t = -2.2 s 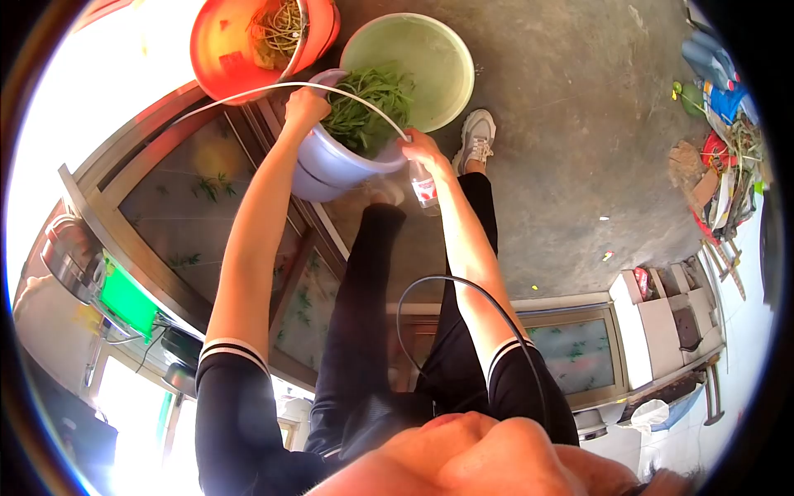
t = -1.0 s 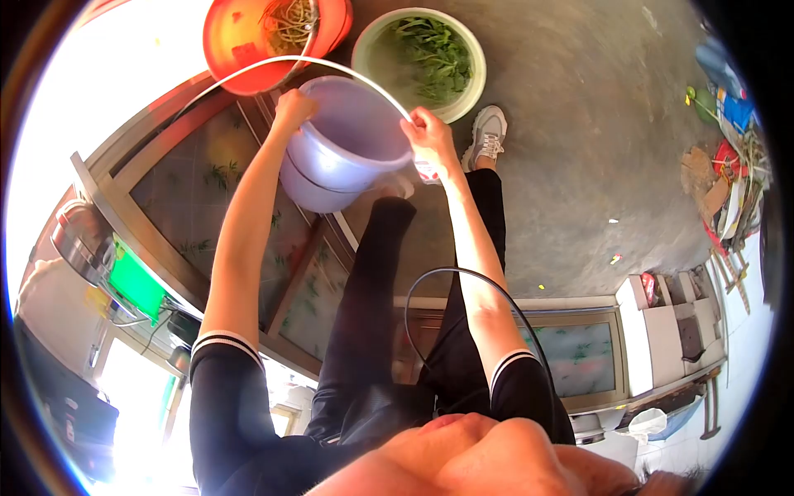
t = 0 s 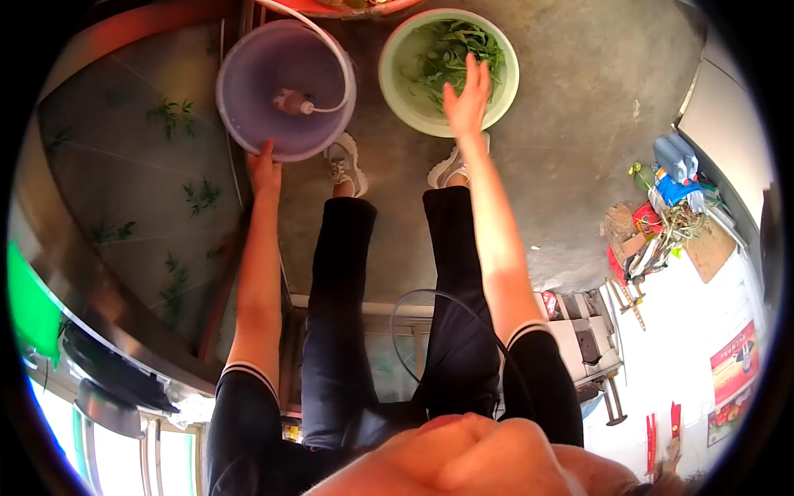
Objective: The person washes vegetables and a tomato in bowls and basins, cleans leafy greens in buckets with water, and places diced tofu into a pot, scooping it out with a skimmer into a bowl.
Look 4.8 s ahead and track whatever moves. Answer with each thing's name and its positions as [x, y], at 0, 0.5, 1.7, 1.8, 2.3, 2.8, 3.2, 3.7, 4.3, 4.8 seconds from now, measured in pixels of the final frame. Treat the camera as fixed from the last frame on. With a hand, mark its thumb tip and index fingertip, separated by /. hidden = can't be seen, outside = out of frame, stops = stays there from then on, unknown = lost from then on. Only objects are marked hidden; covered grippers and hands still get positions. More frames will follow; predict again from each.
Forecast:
bunch of long leafy greens: [458, 57] [453, 63] stops
clear plastic bag of chopped greens: hidden hidden hidden hidden hidden [198, 403] [198, 403] [198, 403] [198, 403] [194, 366]
left hand: [270, 138]/[259, 131] [285, 168]/[286, 165] [338, 172]/[339, 170] [336, 171]/[337, 169] [344, 187]/[345, 185] [318, 276]/[313, 259] [244, 445]/[217, 432] [332, 461]/[324, 459] [347, 451]/[356, 450] [277, 453]/[274, 449]
right hand: [451, 84]/[470, 55] [427, 99]/[420, 79] [461, 76]/[461, 55] [459, 81]/[457, 61] [432, 91]/[428, 77] [442, 119]/[435, 89] [486, 194]/[486, 157] [557, 142]/[561, 138] [246, 396]/[239, 385] [178, 371]/[179, 360]

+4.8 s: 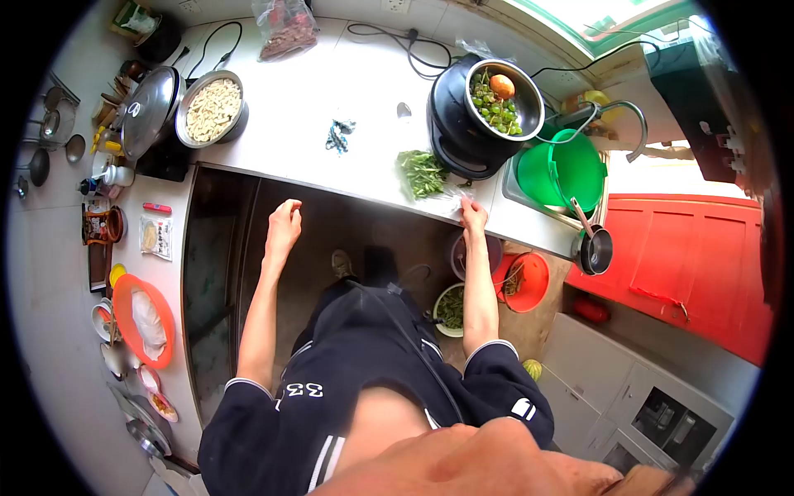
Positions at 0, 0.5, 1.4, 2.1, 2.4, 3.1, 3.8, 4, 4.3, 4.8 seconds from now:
clear plastic bag of chopped greens: [423, 175] [486, 215] [487, 200] stops
blue and white checked cloth: [340, 135] [340, 133] [345, 168] [336, 178] [383, 139] stops
wide stainless steel bowl: [212, 110] [212, 110] [212, 110] [212, 110] [212, 110] [212, 110] [211, 109] [215, 111] [217, 108] [255, 113]
pile of diced tofu: [212, 110] [212, 110] [212, 110] [212, 110] [212, 110] [212, 110] [210, 110] [215, 111] [215, 108] [253, 113]
left hand: [296, 208]/[297, 203] [338, 134]/[332, 120] [348, 165]/[342, 158] [340, 173]/[331, 168] [365, 165]/[356, 147] [191, 276]/[191, 271] [188, 128]/[187, 124] [190, 131]/[188, 128] [183, 127]/[183, 120] [189, 133]/[191, 137]
right hand: [462, 196]/[463, 200] [526, 219]/[537, 222] [443, 170]/[440, 166] [417, 170]/[414, 165] [408, 169]/[403, 161] [232, 122]/[255, 107] [218, 117]/[228, 100] [229, 117]/[238, 98] [229, 119]/[243, 102] [243, 142]/[267, 119]

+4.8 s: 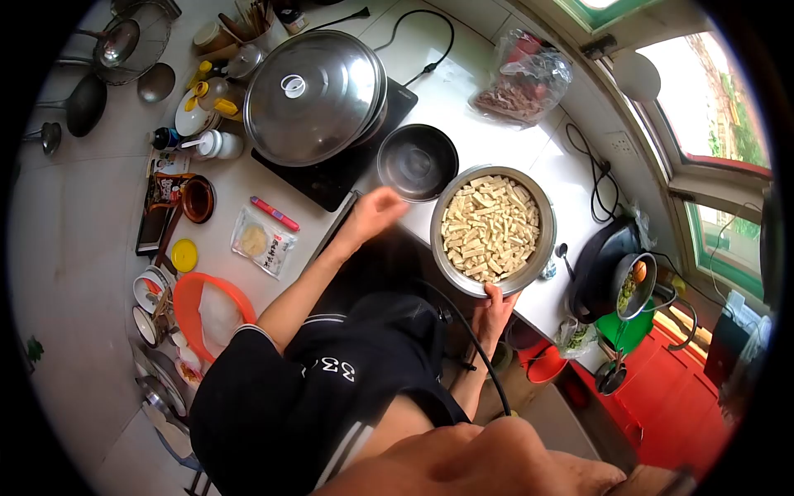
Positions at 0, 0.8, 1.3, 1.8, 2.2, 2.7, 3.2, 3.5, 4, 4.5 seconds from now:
wide stainless steel bowl: [493, 231] [521, 292] [528, 285] hidden hidden hidden hidden hidden [525, 216] [520, 247]
pile of diced tofu: [490, 228] [519, 288] [525, 285] hidden hidden hidden hidden hidden [517, 218] [514, 247]
dark round inner cooker pot: [418, 162] [437, 179] [436, 199] stops
wire mesh skimmer with black handle: [134, 45] [134, 45] [134, 45] [134, 45] [134, 45] [134, 45] [134, 45] [134, 45] [132, 33] [128, 15]
steel ladle with brown handle: [118, 43] [118, 43] [118, 43] [118, 43] [118, 43] [97, 64] [73, 93] [69, 103] [63, 81] [63, 81]
left hand: [405, 206]/[401, 207] [416, 199]/[413, 195] [254, 71]/[248, 58] unknown
right hand: [489, 284]/[514, 265] [508, 345]/[534, 330] [509, 346]/[537, 325] unknown

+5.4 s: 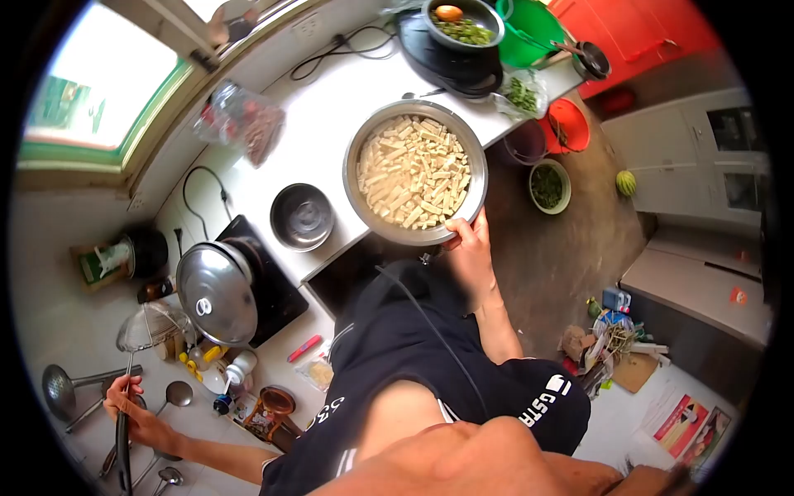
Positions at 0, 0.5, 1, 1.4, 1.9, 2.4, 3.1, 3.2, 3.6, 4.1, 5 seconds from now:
wide stainless steel bowl: [416, 172] [601, 233] [637, 273] [646, 270] [673, 248] [721, 223] [663, 63] [659, 57] [651, 50] [646, 44] [657, 16]
pile of diced tofu: [413, 172] [603, 234] [637, 273] [646, 269] [672, 248] [720, 224] [661, 62] [656, 55] [646, 48] [637, 42] [633, 21]
wire mesh skimmer with black handle: [151, 329] [492, 200] [599, 210] [593, 152] [628, 159] [659, 159] [561, 42] [558, 44] [566, 60] [571, 60] [574, 69]
left hand: [114, 391]/[123, 382] [567, 288]/[550, 283] [641, 221]/[637, 245] [608, 193]/[609, 179] [644, 233]/[645, 222] [717, 279]/[714, 268] [639, 72]/[627, 67] [632, 68]/[622, 64] [633, 75]/[619, 70] [637, 77]/[636, 77] [636, 91]/[638, 93]
right hand: [449, 223]/[456, 191] [604, 278]/[612, 259] [630, 304]/[636, 299] [639, 295]/[641, 295] [667, 277]/[670, 269] [724, 267]/[724, 246] [690, 105]/[685, 91] [687, 97]/[682, 83] [680, 84]/[675, 72] [678, 76]/[675, 62] [684, 53]/[682, 25]

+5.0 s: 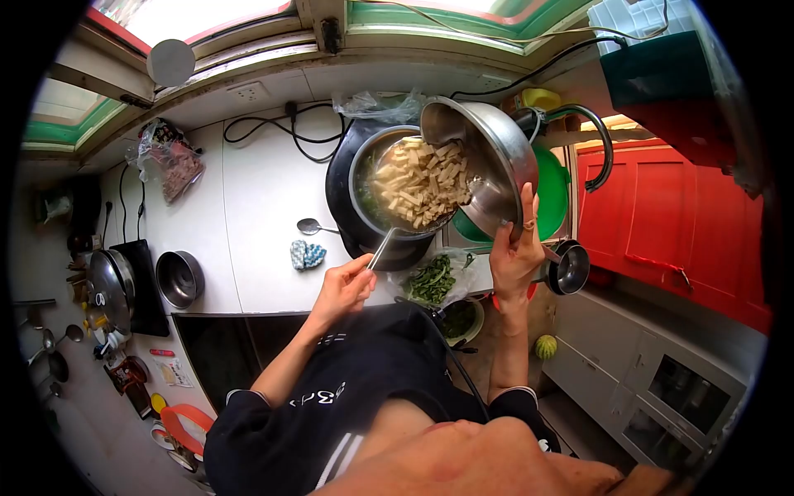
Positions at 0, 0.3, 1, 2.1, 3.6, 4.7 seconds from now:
wide stainless steel bowl: [481, 167] [484, 167] [527, 214] [534, 203] [544, 236] [508, 196]
pile of diced tofu: [422, 181] [413, 183] [408, 182] [402, 170] [404, 184] [410, 200]
wire mesh skimmer with black handle: [413, 185] [410, 186] [408, 184] [401, 171] [404, 185] [416, 201]
left hand: [369, 271]/[379, 270] [368, 274]/[378, 261] [363, 276]/[369, 257] [367, 282]/[367, 262] [361, 292]/[362, 269] [370, 285]/[383, 278]
right hand: [513, 224]/[530, 185] [516, 224]/[535, 197] [530, 268]/[555, 249] [537, 219]/[562, 206] [541, 282]/[561, 264] [528, 254]/[557, 219]

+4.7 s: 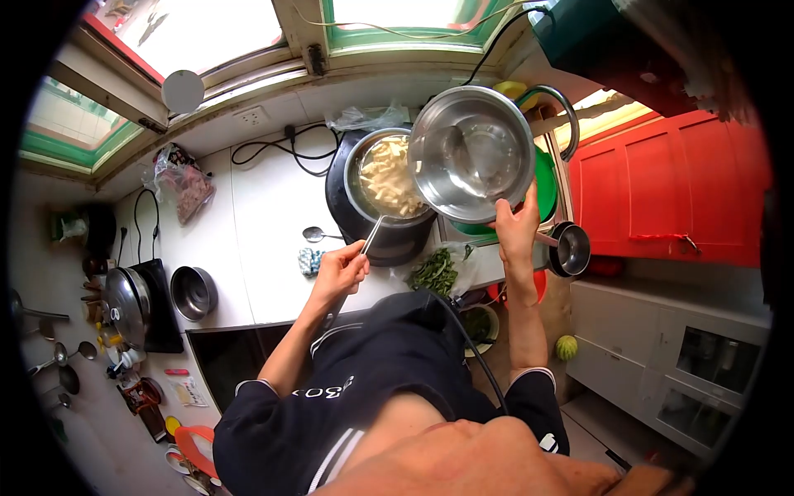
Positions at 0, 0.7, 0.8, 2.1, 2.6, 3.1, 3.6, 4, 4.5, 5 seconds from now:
wide stainless steel bowl: [471, 155] [449, 126] [449, 128] [423, 206] [340, 278] [248, 283] [253, 245] [255, 246] [256, 253] [257, 268]
pile of diced tofu: [390, 175] [400, 173] [400, 173] [421, 208] [329, 294] [246, 285] [252, 247] [256, 251] [257, 257] [258, 269]
dark round inner cooker pot: [193, 293] [193, 293] [193, 293] [193, 293] [193, 293] [193, 293] [194, 294] [149, 296] [167, 293] [504, 241]
wire mesh skimmer with black handle: [395, 175] [400, 173] [400, 174] [424, 211] [325, 306] [247, 286] [253, 248] [256, 251] [256, 257] [257, 270]
left hand: [363, 256]/[374, 249] [367, 255]/[375, 242] [367, 255]/[376, 242] [377, 298]/[383, 278] [347, 375]/[349, 357] [241, 401]/[245, 392] [195, 309]/[196, 304] [151, 320]/[145, 310] [164, 334]/[138, 286] [407, 310]/[394, 248]
right hand: [502, 202]/[522, 167] [503, 179]/[502, 144] [506, 181]/[504, 150] [445, 253]/[464, 229] [382, 304]/[389, 264] [278, 305]/[276, 277] [271, 272]/[286, 244] [268, 265]/[273, 258] [290, 314]/[301, 290] [509, 278]/[524, 261]

